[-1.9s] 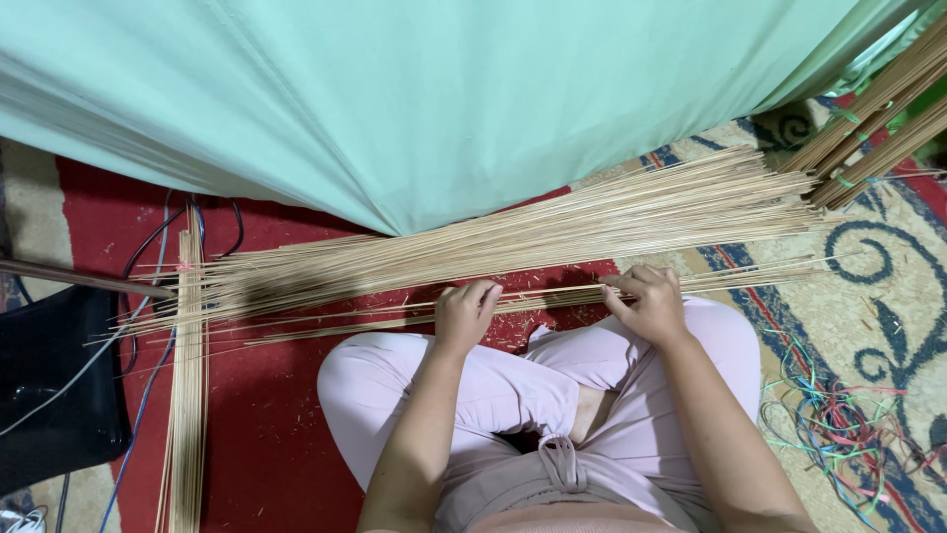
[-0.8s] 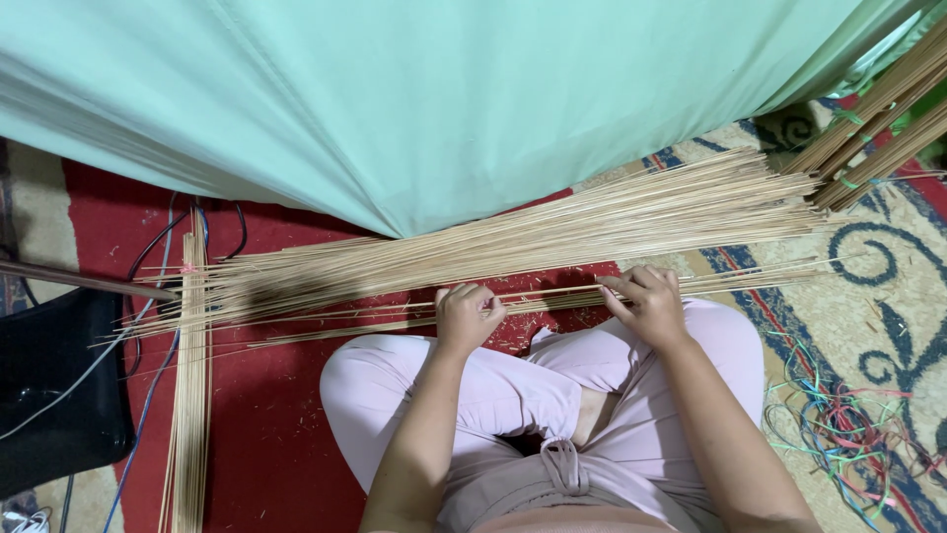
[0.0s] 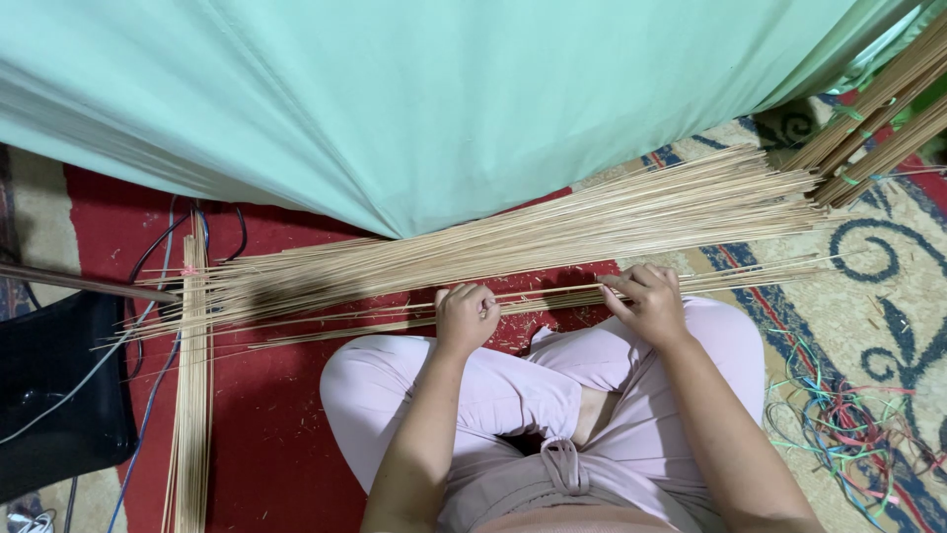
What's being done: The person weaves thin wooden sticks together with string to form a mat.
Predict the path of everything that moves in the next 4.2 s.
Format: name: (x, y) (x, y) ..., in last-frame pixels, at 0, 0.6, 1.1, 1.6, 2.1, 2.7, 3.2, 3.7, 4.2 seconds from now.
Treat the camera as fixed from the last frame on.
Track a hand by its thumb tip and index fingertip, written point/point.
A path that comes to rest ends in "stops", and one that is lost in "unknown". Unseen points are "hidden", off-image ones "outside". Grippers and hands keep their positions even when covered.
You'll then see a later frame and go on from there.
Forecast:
left hand: (491, 305)/(489, 307) (490, 304)/(489, 306) (489, 304)/(490, 306) (506, 301)/(496, 301) (488, 286)/(476, 301) (511, 300)/(490, 300) (512, 308)/(485, 315) stops
right hand: (602, 289)/(603, 282) (603, 288)/(606, 283) (602, 287)/(606, 281) (604, 286)/(608, 280) (610, 280)/(603, 275) (603, 285)/(594, 280) (591, 295)/(585, 290) (585, 299)/(579, 293) (584, 300)/(579, 293)

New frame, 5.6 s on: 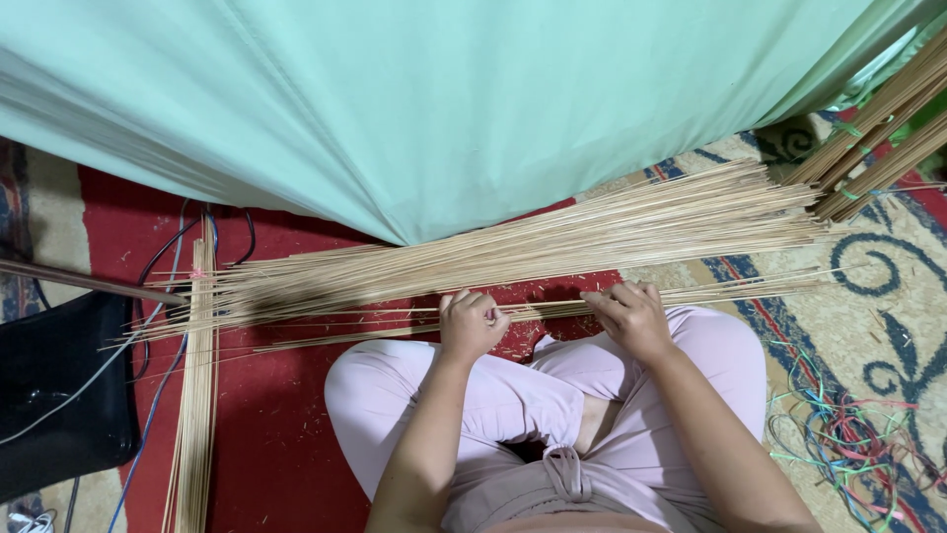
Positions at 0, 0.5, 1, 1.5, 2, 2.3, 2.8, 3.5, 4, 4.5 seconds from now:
thin wooden stick: (530, 305) (528, 305) (528, 305) (529, 301) (528, 301) (529, 299) (535, 309) (533, 280) (533, 290) (538, 293)
left hand: (496, 314)/(487, 320) (495, 314)/(490, 317) (494, 312)/(489, 314) (493, 307)/(499, 302) (506, 305)/(502, 302) (501, 304)/(501, 301) (514, 313)/(519, 308) (426, 295)/(426, 291) (426, 303)/(423, 307) (442, 309)/(429, 308)
right hand: (592, 304)/(588, 300) (589, 304)/(585, 300) (590, 304)/(587, 299) (594, 300)/(591, 295) (595, 300)/(592, 294) (599, 297)/(597, 292) (585, 311)/(574, 307) (670, 279)/(666, 276) (664, 289)/(665, 282) (639, 293)/(639, 288)

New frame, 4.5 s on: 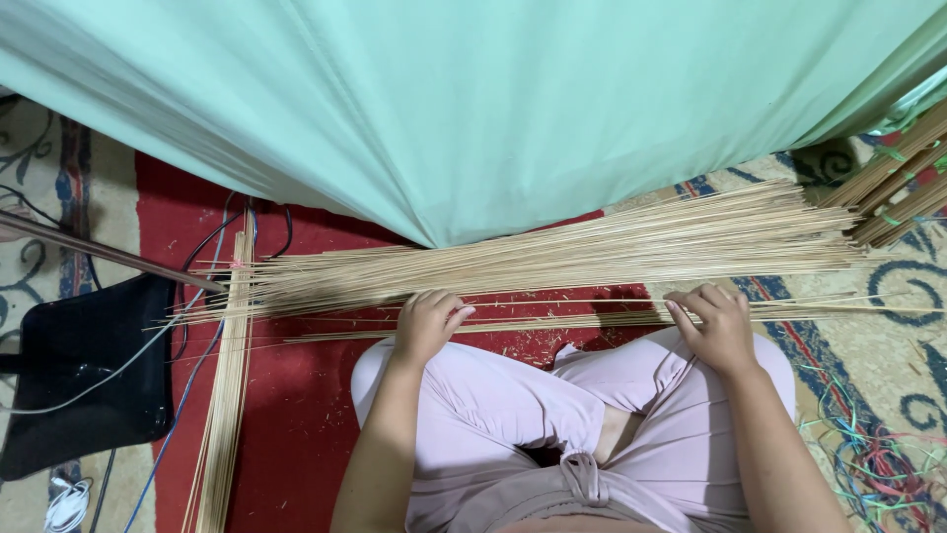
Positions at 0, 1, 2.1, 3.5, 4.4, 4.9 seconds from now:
thin wooden stick: hidden hidden hidden hidden (541, 303) (524, 294)
left hand: (471, 311)/(459, 309) (468, 310)/(457, 311) (491, 316)/(485, 316) (491, 287)/(488, 280) (507, 313)/(499, 307) (488, 302)/(481, 302)
right hand: (668, 306)/(668, 301) (665, 306)/(665, 301) (646, 310)/(642, 306) (626, 275)/(626, 269) (639, 297)/(636, 286) (683, 289)/(681, 280)

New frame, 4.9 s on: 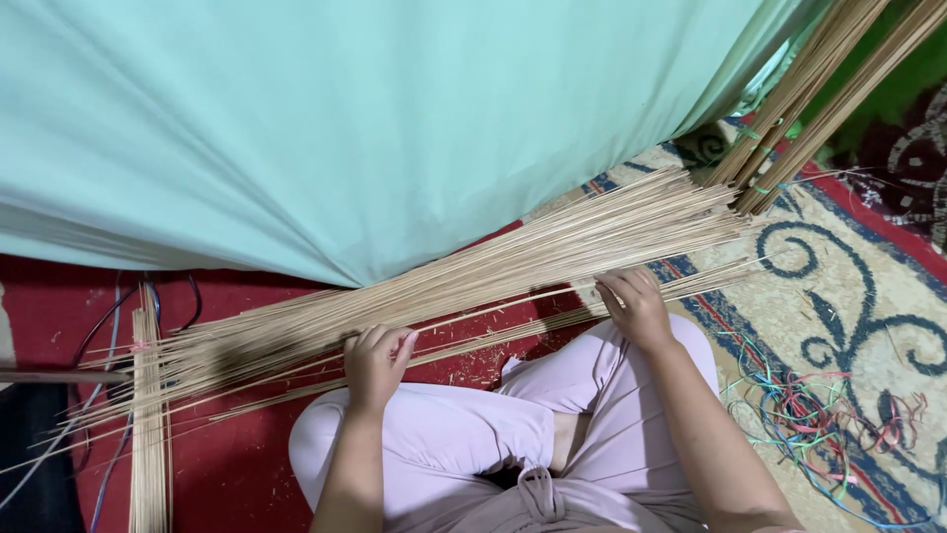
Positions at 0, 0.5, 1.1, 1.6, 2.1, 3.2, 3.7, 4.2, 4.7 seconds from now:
right hand: (599, 286)/(594, 279) (596, 288)/(597, 281) (592, 290)/(593, 281) (594, 290)/(599, 288) (587, 297)/(590, 292) (587, 302)/(589, 298) (592, 300)/(593, 299) stops

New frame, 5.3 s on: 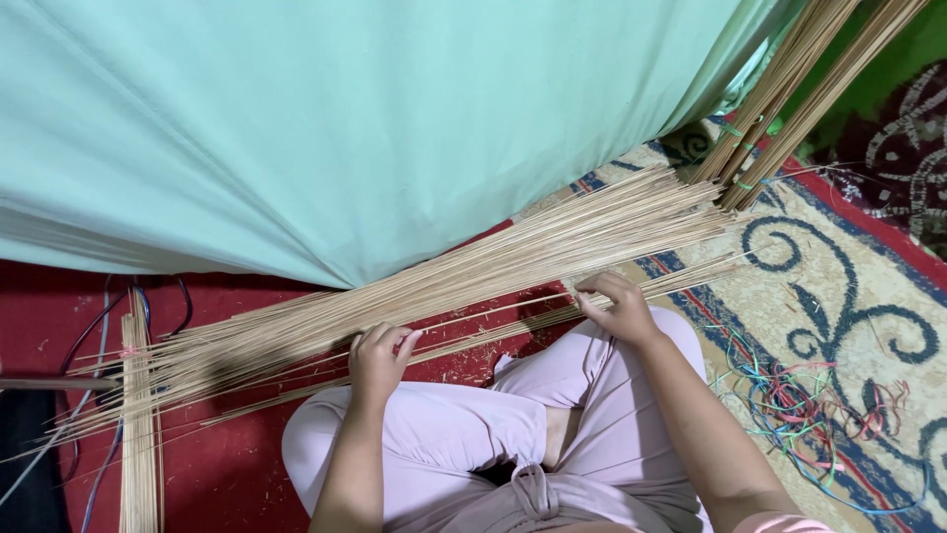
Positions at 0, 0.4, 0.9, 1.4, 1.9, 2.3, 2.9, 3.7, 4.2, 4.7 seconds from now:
thin wooden stick: (442, 323) (442, 323) (441, 325) (437, 328) (439, 326) (439, 323) (436, 327) (461, 339) (465, 319) (469, 320)
left hand: (419, 334)/(410, 335) (417, 334)/(409, 335) (419, 334)/(409, 336) (417, 335)/(409, 336) (417, 335)/(411, 336) (417, 333)/(409, 334) (420, 336)/(412, 335) (471, 340)/(472, 336) (416, 333)/(413, 332) (428, 333)/(428, 331)
right hand: (577, 297)/(574, 289) (574, 294)/(571, 287) (587, 291)/(578, 293) (584, 284)/(580, 285) (581, 292)/(579, 291) (578, 289)/(576, 286) (576, 296)/(573, 291) (528, 325)/(520, 319) (570, 296)/(566, 293) (579, 299)/(568, 293)

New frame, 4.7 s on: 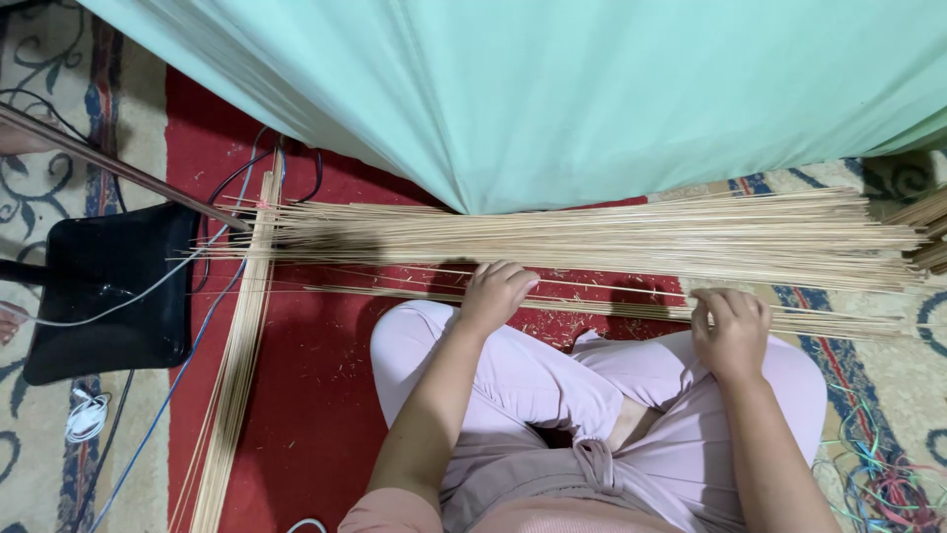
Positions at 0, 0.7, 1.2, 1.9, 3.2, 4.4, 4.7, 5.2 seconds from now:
thin wooden stick: (577, 284) (583, 283) (602, 278) (564, 281) hidden hidden hidden hidden
thin wooden stick: hidden hidden hidden hidden hidden (586, 236) (578, 248) (564, 289)
left hand: (534, 282)/(534, 280) (533, 281)/(533, 278) (498, 269)/(500, 265) (518, 281)/(517, 280) (521, 262)/(518, 255) (559, 242)/(553, 241) (560, 257)/(557, 253) (564, 294)/(561, 285)
right hand: (702, 304)/(693, 294) (696, 305)/(685, 291) (821, 324)/(818, 314) (659, 297)/(654, 291) (668, 268)/(668, 261) (660, 245)/(659, 241) (636, 256)/(629, 250) (626, 291)/(620, 285)

